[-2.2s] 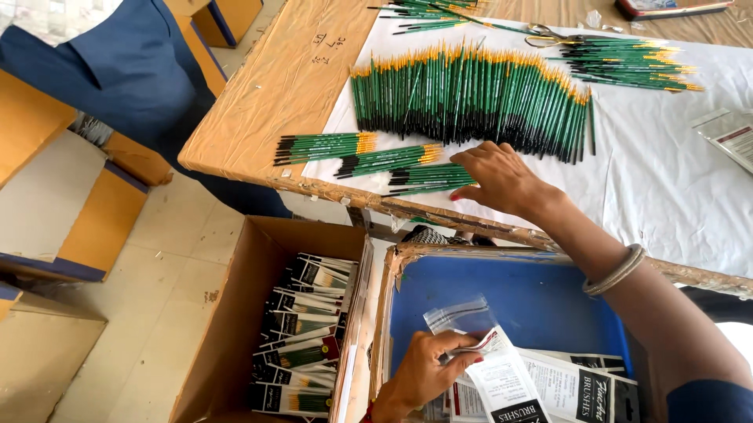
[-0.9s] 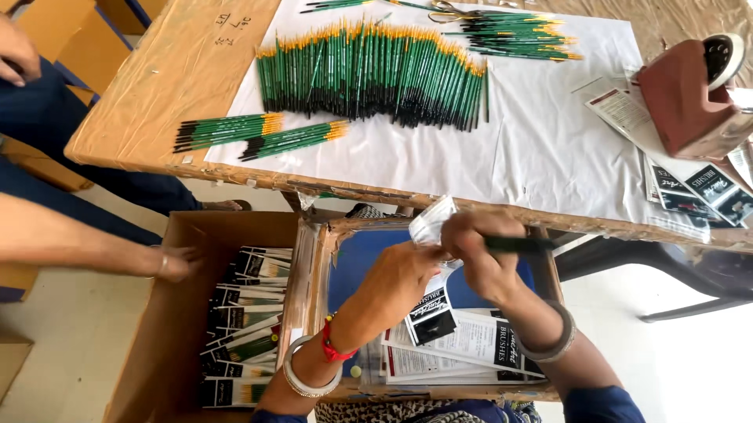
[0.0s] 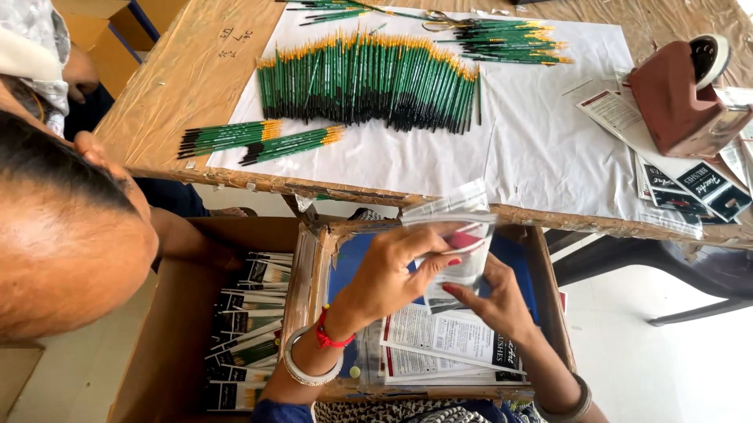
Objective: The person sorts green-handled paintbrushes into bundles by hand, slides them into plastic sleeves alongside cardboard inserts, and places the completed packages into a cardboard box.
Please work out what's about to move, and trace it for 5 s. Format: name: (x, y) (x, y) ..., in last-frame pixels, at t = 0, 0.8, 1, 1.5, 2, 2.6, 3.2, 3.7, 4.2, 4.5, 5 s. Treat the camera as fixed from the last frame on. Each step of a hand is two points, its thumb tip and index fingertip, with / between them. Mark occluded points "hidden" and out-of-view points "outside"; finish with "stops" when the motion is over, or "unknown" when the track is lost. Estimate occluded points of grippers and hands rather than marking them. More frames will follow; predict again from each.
small bundle of green paintbrushes: (292, 145) (292, 145) (292, 145) (295, 162) (532, 153) (524, 256) hidden hidden hidden hidden hidden
plastic sleeve with printed insert: (456, 264) (471, 322) stops
plastic sleeve with printed insert: hidden (399, 262) (384, 263) (331, 278) (359, 285) (425, 248) (438, 272) (443, 317) (449, 282) stops
handful of green paintbrushes: hidden hidden hidden hidden hidden hidden hidden hidden hidden (473, 136) (530, 82)
left hand: (450, 263)/(447, 252) (416, 296)/(413, 265) (401, 308)/(401, 297) (387, 321)/(389, 310) (400, 326)/(398, 317) (440, 279)/(461, 269) (447, 282)/(435, 272) (406, 246)/(400, 233) (419, 189)/(417, 187) (416, 190)/(413, 188) (417, 174)/(416, 171)
right hand: (451, 291)/(452, 268) (423, 238)/(428, 254) (394, 230)/(392, 243) (306, 170)/(311, 149) (481, 153)/(488, 170) (482, 246)/(481, 262) (505, 308)/(514, 198) (469, 295)/(463, 267) (488, 116)/(493, 127) (459, 113)/(477, 114) (506, 82)/(505, 78)

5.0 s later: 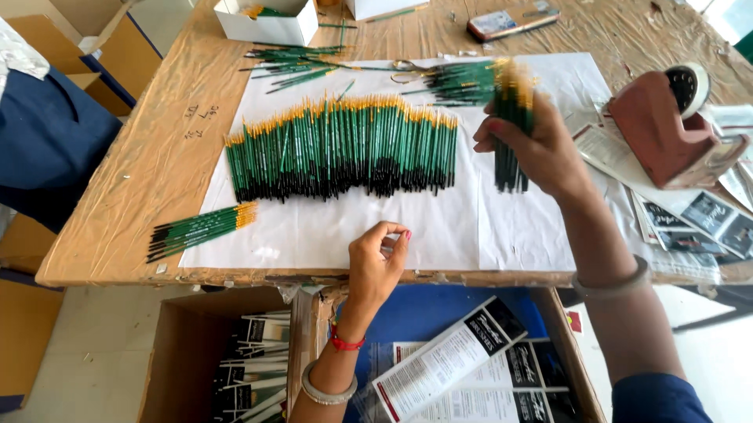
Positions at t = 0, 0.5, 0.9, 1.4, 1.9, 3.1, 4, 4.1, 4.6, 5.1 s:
handful of green paintbrushes: (512, 127) (509, 199) (507, 202) (508, 208) stops
left hand: (407, 235)/(405, 231) (514, 221)/(518, 217) (513, 233)/(518, 221) (512, 231)/(517, 221) (509, 232)/(515, 222) (510, 232)/(514, 221) (512, 237)/(517, 221) stops
right hand: (487, 129)/(485, 124) (480, 228)/(475, 225) (483, 234)/(478, 225) (484, 234)/(480, 225) (480, 237)/(478, 227) (484, 236)/(481, 224) (477, 239)/(477, 230) (478, 240)/(479, 230) stops

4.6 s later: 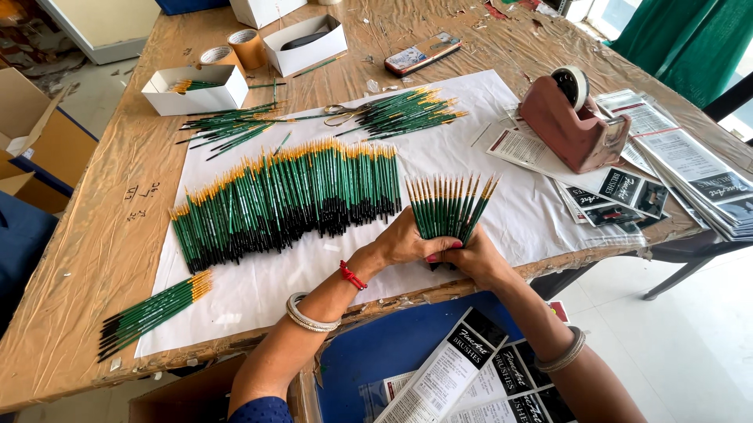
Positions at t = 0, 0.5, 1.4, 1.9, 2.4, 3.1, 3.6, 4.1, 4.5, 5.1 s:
handful of green paintbrushes: (446, 221) (445, 221) (442, 219) (439, 221) (439, 218) (438, 216) (426, 203) stops
left hand: (457, 246)/(459, 227) (457, 247)/(459, 227) (453, 240)/(459, 228) (455, 245)/(464, 226) (452, 243)/(465, 224) (450, 231)/(461, 219) (424, 189)/(436, 198) (437, 211)/(438, 206) (434, 206)/(439, 203) (426, 199)/(441, 204)
right hand: (430, 256)/(431, 245) (430, 258)/(429, 240) (434, 249)/(429, 237) (431, 254)/(426, 244) (432, 249)/(427, 244) (431, 248)/(428, 240) (430, 244)/(419, 231) (426, 249)/(411, 235) stops

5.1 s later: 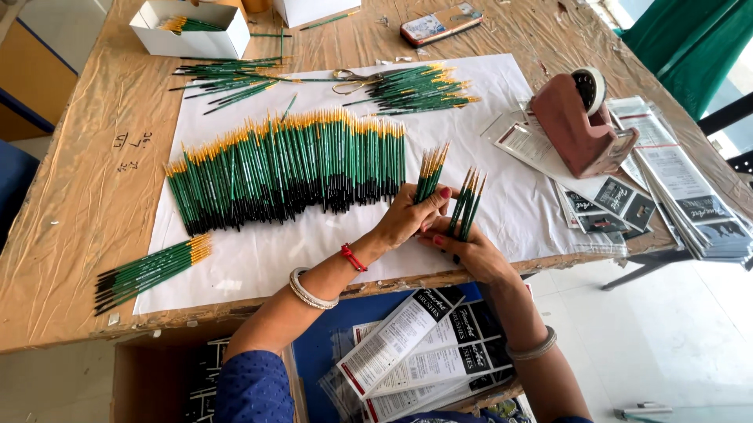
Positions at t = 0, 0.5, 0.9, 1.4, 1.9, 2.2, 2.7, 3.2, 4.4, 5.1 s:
handful of green paintbrushes: (445, 200) (471, 222) (471, 234) (478, 207) (453, 218) (453, 218) (450, 219) (453, 218) (469, 221) (468, 238)
left hand: (447, 195)/(459, 201) (442, 184)/(446, 184) (436, 95)/(429, 95) (434, 135)/(456, 149) (469, 233)/(478, 219) (461, 209)/(470, 208) (465, 218)/(470, 209) (464, 220)/(461, 212) (424, 171)/(436, 180) (431, 87)/(431, 93)
right hand: (435, 243)/(422, 229) (441, 242)/(426, 228) (446, 240)/(442, 246) (466, 216)/(453, 216) (439, 242)/(434, 236) (441, 242)/(433, 237) (437, 248)/(429, 249) (445, 243)/(438, 237) (446, 238)/(434, 226) (447, 249)/(433, 238)

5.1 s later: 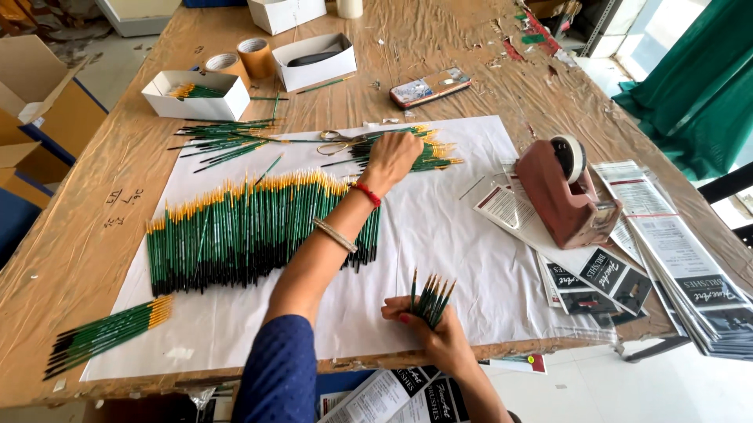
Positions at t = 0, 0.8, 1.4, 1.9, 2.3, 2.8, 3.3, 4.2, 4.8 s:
handful of green paintbrushes: (428, 308) (422, 275) (425, 278) (422, 279) (429, 272) (431, 273) (434, 273) (391, 255) (339, 238)
left hand: (406, 147)/(407, 152) (427, 271)/(433, 279) (434, 300)/(450, 286) (434, 307)/(445, 291) (401, 244)/(412, 244) (397, 239)/(406, 238) (396, 235)/(404, 238) (411, 246)/(417, 243) (373, 236)/(372, 245)
right hand: (406, 319)/(392, 306) (412, 296)/(406, 294) (421, 303)/(416, 301) (409, 305)/(411, 288) (407, 295)/(400, 290) (408, 295)/(400, 289) (410, 294)/(401, 283) (407, 299)/(397, 282) (414, 286)/(400, 274)

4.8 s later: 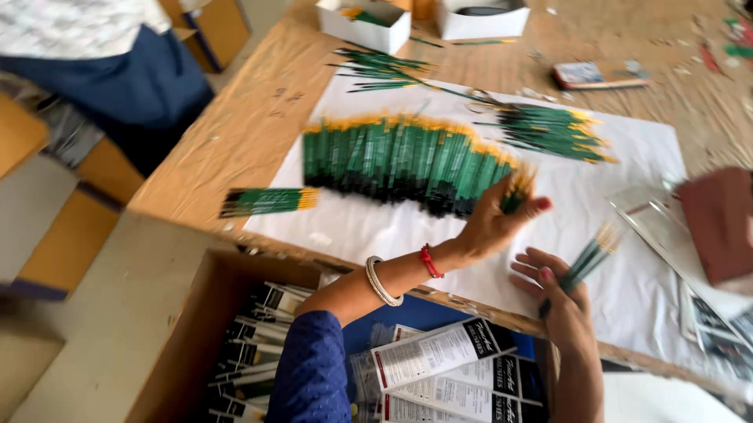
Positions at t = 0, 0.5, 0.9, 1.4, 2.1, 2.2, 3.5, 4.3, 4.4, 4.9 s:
handful of green paintbrushes: (513, 195) (345, 219) (336, 215) (340, 215) (326, 223) stops
handful of green paintbrushes: (579, 270) (571, 246) (545, 169) (531, 186) (546, 264) (552, 267) (546, 263) (559, 262) stops
left hand: (546, 205)/(533, 213) (368, 229)/(340, 215) (355, 230)/(334, 199) (356, 232)/(336, 199) (545, 283)/(562, 266) (566, 287)/(583, 280) (555, 293)/(569, 283) (541, 210)/(551, 220) (544, 216)/(552, 223) (549, 224)/(554, 227)
right hand: (546, 268)/(531, 252) (552, 249)/(538, 254) (531, 179)/(546, 195) (525, 185)/(537, 188) (521, 283)/(513, 277) (521, 283)/(514, 281) (514, 288)/(515, 275) (525, 279)/(521, 266) stops

